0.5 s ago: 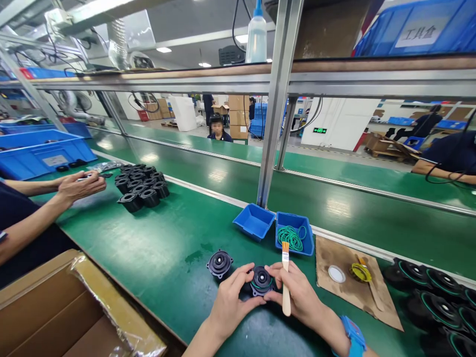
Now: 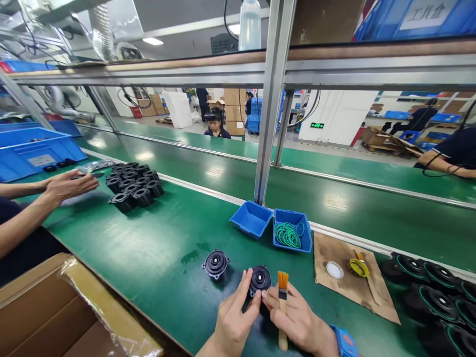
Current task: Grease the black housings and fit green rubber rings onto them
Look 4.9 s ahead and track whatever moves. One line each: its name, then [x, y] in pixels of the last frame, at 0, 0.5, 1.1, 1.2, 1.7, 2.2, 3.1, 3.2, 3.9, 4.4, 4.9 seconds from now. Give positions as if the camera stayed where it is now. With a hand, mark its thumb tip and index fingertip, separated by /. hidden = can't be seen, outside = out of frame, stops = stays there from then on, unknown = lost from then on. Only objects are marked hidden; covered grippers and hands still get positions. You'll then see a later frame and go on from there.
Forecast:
wooden brush with orange bristles: [283, 309] [304, 252] [281, 265] [282, 261] [286, 260] [283, 263] [290, 272] [290, 275] [289, 279] [292, 279] [295, 269]
left hand: [249, 299]/[261, 296] [262, 287]/[252, 264] [262, 289]/[250, 266] [262, 289]/[251, 267] [262, 290]/[251, 267] [261, 289]/[251, 267] [259, 288]/[249, 269] [260, 288]/[249, 268] [258, 291]/[259, 276] stops
right hand: [276, 312]/[262, 313] [308, 241]/[286, 248] [273, 256]/[276, 272] [275, 253]/[277, 268] [278, 252]/[277, 269] [277, 252]/[278, 269] [280, 270]/[279, 285] [283, 270]/[282, 288] [284, 289]/[277, 290] [286, 288]/[275, 287] [286, 271]/[284, 282]

